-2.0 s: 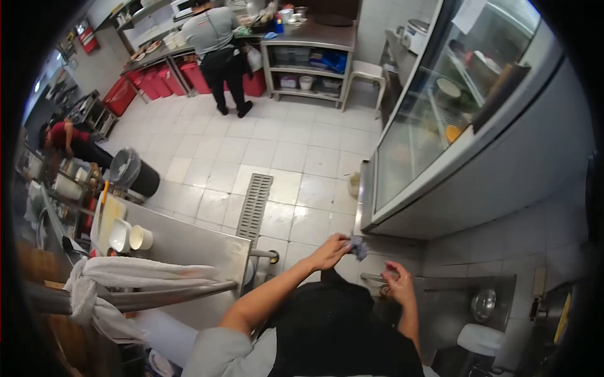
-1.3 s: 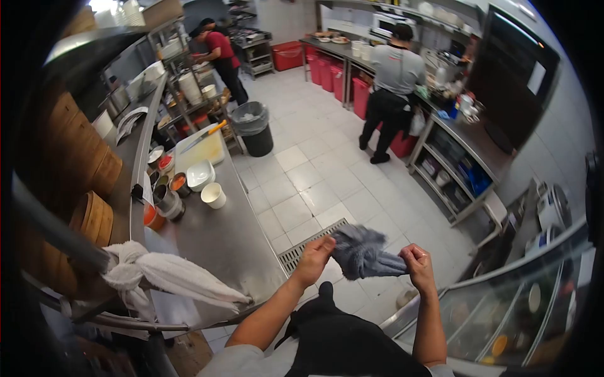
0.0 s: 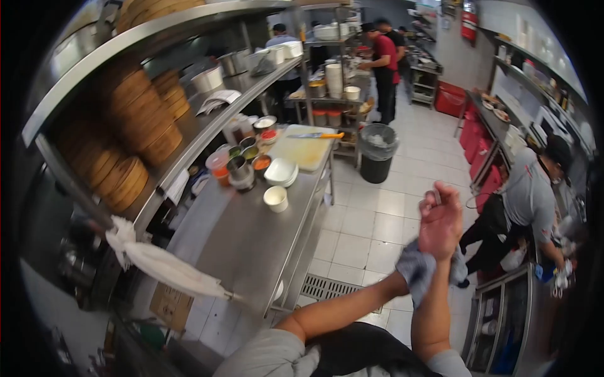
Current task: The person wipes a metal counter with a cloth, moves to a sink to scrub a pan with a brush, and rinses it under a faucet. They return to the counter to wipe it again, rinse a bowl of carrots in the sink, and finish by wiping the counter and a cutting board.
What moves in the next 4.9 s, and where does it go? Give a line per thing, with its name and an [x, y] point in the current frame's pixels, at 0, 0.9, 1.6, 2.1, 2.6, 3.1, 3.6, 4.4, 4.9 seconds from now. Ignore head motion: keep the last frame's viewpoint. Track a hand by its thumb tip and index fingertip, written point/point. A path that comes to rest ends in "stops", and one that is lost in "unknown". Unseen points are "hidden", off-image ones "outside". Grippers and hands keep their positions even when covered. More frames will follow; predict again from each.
blue-gray cleaning cloth: [420, 269] [382, 266] [346, 257] [376, 261] [349, 255] [281, 328] [290, 309] [252, 305] [274, 310]
left hand: [430, 272]/[434, 248] [401, 275]/[406, 258] [352, 262]/[355, 255] [355, 255]/[356, 252] [322, 253]/[325, 253] [302, 173]/[304, 169] [276, 300]/[274, 292] [223, 325]/[219, 321] [242, 318]/[247, 315]
right hand: [459, 196]/[444, 186] [386, 193]/[388, 185] [386, 275]/[384, 267] [388, 255]/[379, 247] [368, 242]/[356, 238] [274, 312]/[274, 311] [292, 293]/[289, 284] [263, 270]/[264, 258] [296, 280]/[296, 279]

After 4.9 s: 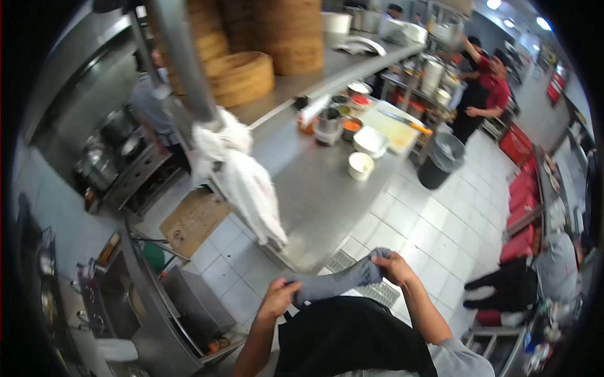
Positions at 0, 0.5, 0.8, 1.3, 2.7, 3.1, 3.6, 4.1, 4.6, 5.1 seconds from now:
blue-gray cleaning cloth: [338, 281] [354, 257] [347, 249] [363, 231] [411, 205] [347, 215] [320, 194] [276, 153] [325, 155] [323, 152]
left hand: [299, 281]/[303, 278] [294, 260]/[291, 244] [295, 248]/[293, 238] [308, 242]/[308, 234] [397, 171]/[394, 182] [329, 188]/[310, 188] [332, 195]/[322, 180] [284, 145]/[275, 137] [339, 163]/[337, 150] [335, 154]/[325, 141]
right hand: [373, 257]/[369, 256] [400, 237]/[405, 224] [395, 242]/[395, 228] [421, 227]/[419, 219] [395, 186]/[388, 183] [375, 215]/[368, 215] [393, 248]/[391, 251] [370, 259]/[370, 264] [383, 236]/[383, 240] [404, 245]/[404, 249]

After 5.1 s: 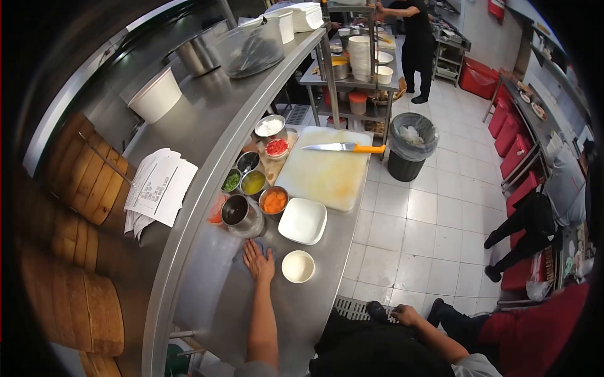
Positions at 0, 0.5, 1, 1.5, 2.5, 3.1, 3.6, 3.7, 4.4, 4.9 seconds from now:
blue-gray cleaning cloth: [255, 253] [247, 256] [258, 247] [255, 290] [254, 319] stops
small steel bowl of sliced carrots: [274, 201] [274, 201] [274, 201] [274, 201] [275, 201] [272, 189] [283, 276] [293, 323] outside outside
left hand: [269, 248]/[250, 237] [270, 247]/[253, 237] [279, 241]/[271, 229] [266, 291]/[261, 279] [296, 358]/[277, 359] [335, 360]/[326, 360] [329, 369]/[322, 365] outside/[316, 375] outside outside
right hand: [390, 311]/[393, 310] [388, 310]/[391, 309] [392, 315]/[396, 313] [397, 302]/[397, 303] [282, 193]/[290, 189] [276, 177]/[282, 177] [281, 248]/[288, 243] [288, 294]/[291, 292] outside outside

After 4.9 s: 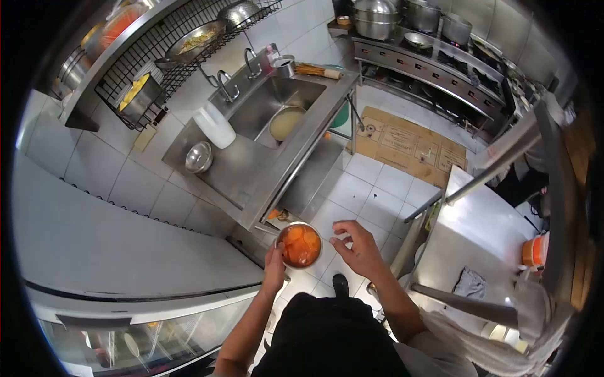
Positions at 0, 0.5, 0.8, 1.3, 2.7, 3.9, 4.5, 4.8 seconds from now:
small steel bowl of sliced carrots: [298, 245] [260, 162] [257, 128] [257, 98] [267, 95] [265, 95] [271, 82] [268, 89]
left hand: [279, 242]/[285, 238] [248, 162]/[256, 164] [245, 124]/[252, 129] [259, 91]/[252, 95] [257, 95]/[262, 99] [256, 95]/[258, 100] [264, 88]/[266, 90] [257, 89]/[265, 91]
right hand: [334, 238]/[338, 226] [261, 187]/[253, 155] [252, 150]/[251, 128] [247, 110]/[248, 101] [267, 74]/[265, 75] [265, 72]/[260, 74] [269, 74]/[266, 76] [270, 95]/[267, 94]

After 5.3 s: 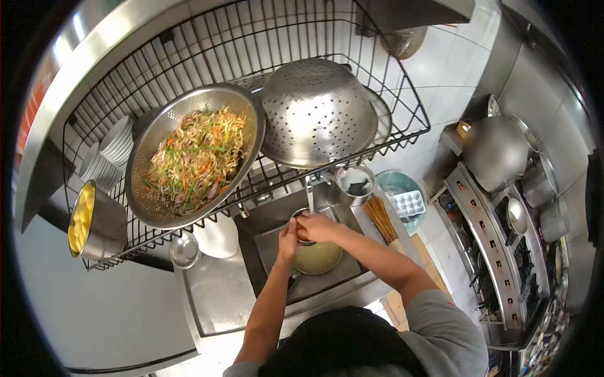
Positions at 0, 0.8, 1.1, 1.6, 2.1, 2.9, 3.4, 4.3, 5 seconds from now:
small steel bowl of sliced carrots: [304, 225] [316, 223] [309, 217] [290, 225] [277, 227] [311, 232] [314, 225] [315, 226] [307, 226]
left hand: [293, 217]/[301, 221] [308, 211]/[311, 223] [323, 211]/[314, 212] [316, 224]/[308, 216] [307, 223]/[301, 217] [298, 217]/[303, 218] [298, 213]/[305, 210] [299, 215]/[303, 213] [292, 218]/[298, 216]
right hand: [300, 229]/[300, 220] [305, 223]/[306, 219] [306, 216]/[305, 211] [298, 220]/[295, 215] [288, 221]/[286, 219] [304, 211]/[299, 213] [311, 202]/[310, 200] [306, 198]/[302, 196] [314, 196]/[311, 196]

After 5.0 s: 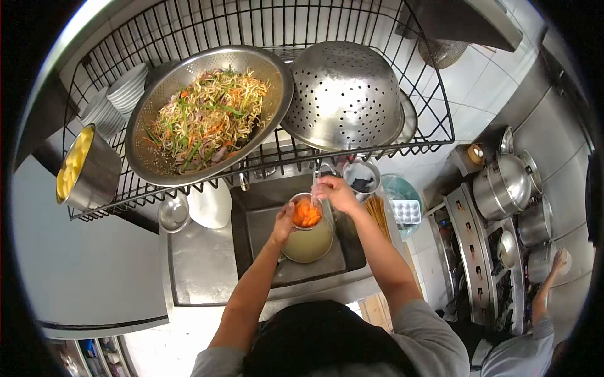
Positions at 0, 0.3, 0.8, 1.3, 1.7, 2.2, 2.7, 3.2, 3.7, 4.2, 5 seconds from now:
small steel bowl of sliced carrots: [305, 212] [295, 224] [248, 277] [206, 318] [168, 360] outside outside outside outside outside outside
chrome gooseneck faucet with handle: [324, 168] [324, 168] [322, 163] [306, 169] [306, 169] hidden hidden hidden hidden hidden hidden
left hand: [291, 200]/[298, 200] [281, 213]/[287, 211] [227, 272]/[238, 270] [185, 318]/[197, 312] [155, 360]/[160, 351] outside outside outside unknown
right hand: [319, 183]/[315, 182] [332, 182]/[332, 178] [327, 168]/[335, 155] [237, 295]/[220, 295] [176, 356]/[169, 358] outside/[152, 375] outside outside outside outside unknown

